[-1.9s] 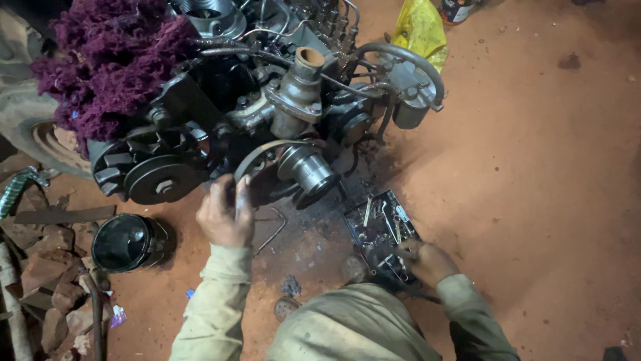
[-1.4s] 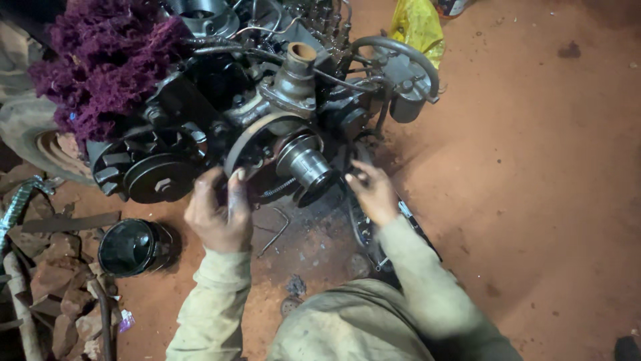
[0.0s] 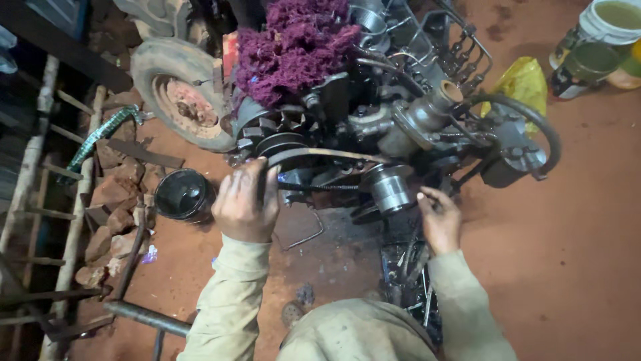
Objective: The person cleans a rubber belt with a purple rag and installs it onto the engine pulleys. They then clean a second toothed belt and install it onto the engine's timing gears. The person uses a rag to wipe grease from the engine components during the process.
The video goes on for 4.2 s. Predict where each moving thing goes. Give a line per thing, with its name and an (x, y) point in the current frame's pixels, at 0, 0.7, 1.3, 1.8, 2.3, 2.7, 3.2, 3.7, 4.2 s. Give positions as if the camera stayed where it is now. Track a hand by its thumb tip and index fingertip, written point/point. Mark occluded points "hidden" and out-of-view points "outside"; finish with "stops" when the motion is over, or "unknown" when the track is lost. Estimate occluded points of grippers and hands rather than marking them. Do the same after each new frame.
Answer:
smooth rubber belt with tan outer face: (320, 168) (311, 169) (315, 166) (310, 164) (318, 169) (295, 166) (289, 157) (289, 158) (283, 157)
black toothed belt: (416, 251) (530, 196) (554, 148) (489, 158) (495, 151) stops
left hand: (274, 168)/(262, 159) (262, 166)/(249, 150) (266, 163)/(252, 154) (264, 165)/(253, 155) (271, 166)/(258, 151) (265, 166)/(246, 152) (266, 164)/(247, 155) (269, 156)/(236, 145) (265, 161)/(241, 149)
right hand: (419, 196)/(421, 188) (541, 250)/(585, 229) outside/(636, 209) (493, 209)/(490, 212) (464, 188)/(477, 179) (308, 155)/(306, 137) (288, 149)/(291, 139) (283, 144)/(288, 135) (273, 146)/(271, 135)

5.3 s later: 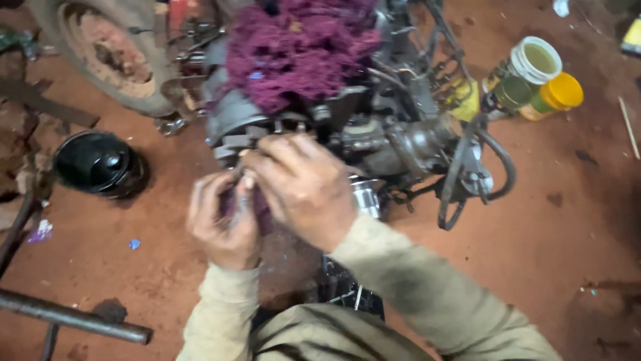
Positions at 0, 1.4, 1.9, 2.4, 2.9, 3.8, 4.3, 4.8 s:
smooth rubber belt with tan outer face: (255, 170) (298, 168) stops
small purple rag with blue fleck: (245, 206) (294, 282) (262, 278) (260, 288) (250, 292) (332, 237) (329, 230) (313, 235)
left hand: (246, 179)/(236, 174) (301, 247)/(305, 237) (261, 261)/(262, 251) (260, 270)/(260, 260) (250, 276)/(250, 263) (335, 221)/(333, 201) (336, 214)/(329, 187) (316, 214)/(311, 194)
right hand: (254, 175)/(246, 154) (299, 279)/(291, 259) (348, 207)/(392, 194) (339, 197)/(377, 190) (341, 200)/(371, 196) (341, 196)/(373, 181) (337, 196)/(365, 176) (341, 200)/(373, 177)

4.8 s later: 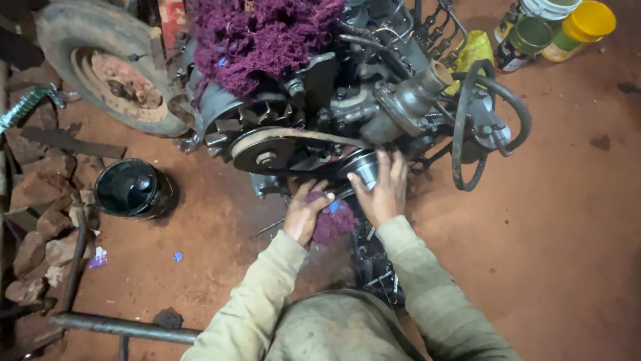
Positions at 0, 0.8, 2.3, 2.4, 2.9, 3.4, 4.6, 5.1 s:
smooth rubber belt with tan outer face: (295, 147) (295, 147) (297, 146) (292, 144) (308, 144) stops
black toothed belt: (473, 125) (473, 125) (473, 125) (473, 125) (473, 125) (477, 122) (476, 281) (521, 274)
small purple rag with blue fleck: (332, 219) (380, 164) (269, 248) (276, 256) (270, 266) (274, 264) (406, 242) (306, 227)
left hand: (329, 196)/(322, 179) (294, 241)/(301, 227) (264, 233)/(266, 233) (272, 240)/(274, 239) (260, 252)/(264, 250) (279, 260)/(276, 255) (366, 259)/(384, 228) (315, 243)/(296, 218)
right hand: (351, 177)/(378, 147) (362, 187)/(364, 164) (323, 153)/(333, 134) (309, 133)/(318, 123) (396, 194)/(386, 196) (448, 150)/(460, 145) (576, 292)/(545, 311) outside

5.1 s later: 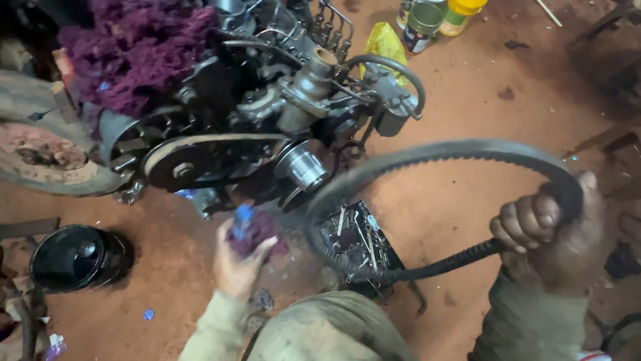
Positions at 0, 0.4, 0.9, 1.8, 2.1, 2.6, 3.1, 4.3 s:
black toothed belt: (441, 211) (396, 164) (376, 176) (346, 189) (347, 220) (323, 201) (382, 204) (387, 218)
small purple rag with blue fleck: (253, 231) (273, 225) (280, 226) (260, 186) (291, 204) (287, 210) (318, 168) (337, 163)
left hand: (266, 243)/(243, 225) (253, 222)/(273, 214) (290, 234)/(288, 218) (271, 186)/(268, 166) (290, 190)/(302, 175) (292, 222)/(291, 183) (313, 170)/(312, 160) (338, 176)/(355, 157)
right hand: (602, 182)/(558, 233) (511, 173)/(488, 202) (487, 180)/(451, 188) (390, 183)/(438, 162) (284, 255)/(302, 181) (289, 256)/(293, 207) (311, 242)/(319, 207) (385, 168)/(384, 157)

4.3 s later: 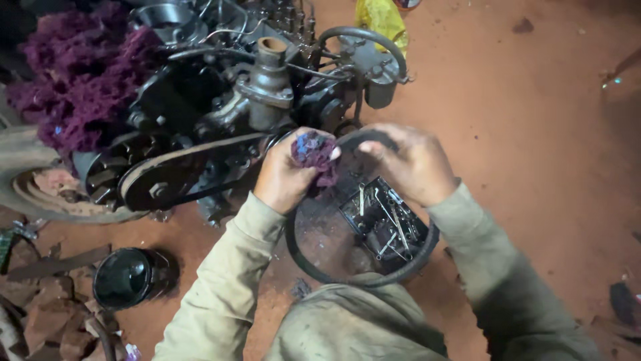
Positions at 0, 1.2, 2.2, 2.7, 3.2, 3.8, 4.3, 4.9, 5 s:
black toothed belt: (361, 209) (413, 180) (574, 247) (518, 188) (507, 160) (548, 130) (372, 192) (278, 180) (282, 177)
small purple rag with blue fleck: (316, 155) (291, 187) (187, 202) (293, 253) (356, 204) (283, 291) (263, 294) (236, 261) (249, 255)
left hand: (321, 168)/(332, 146) (309, 178)/(287, 153) (201, 220)/(199, 182) (300, 251)/(298, 217) (358, 215)/(352, 177) (285, 295)/(285, 289) (260, 276)/(264, 270) (236, 263)/(224, 239) (245, 258)/(235, 236)
right hand: (366, 151)/(365, 138) (490, 115)/(482, 116) outside outside outside outside (492, 131)/(465, 157) (331, 132)/(330, 126) (329, 134)/(330, 127)

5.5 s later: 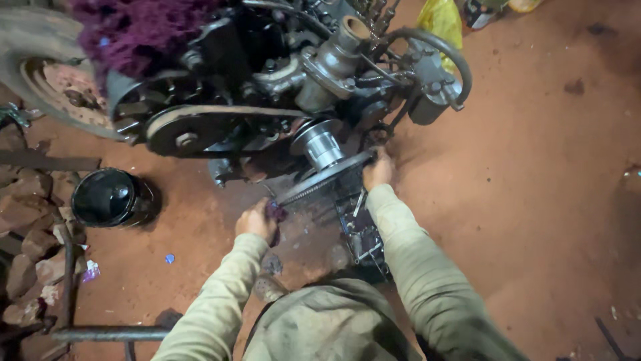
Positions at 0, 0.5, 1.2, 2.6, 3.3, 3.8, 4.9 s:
black toothed belt: (325, 178) (323, 181) (334, 176) (335, 170) (332, 153) (332, 155) (312, 163)
small purple rag with blue fleck: (275, 214) (280, 211) (290, 210) (315, 191) (280, 141) (304, 187) (300, 207)
left hand: (273, 215)/(268, 199) (279, 215)/(271, 198) (291, 213)/(288, 196) (312, 194)/(310, 172) (279, 158)/(279, 140) (301, 185)/(292, 174) (294, 197)/(280, 185)
right hand: (372, 163)/(373, 150) (367, 164)/(368, 151) (370, 161)/(366, 144) (354, 162)/(347, 147) (342, 122)/(349, 106) (332, 157)/(349, 136) (344, 176)/(353, 152)

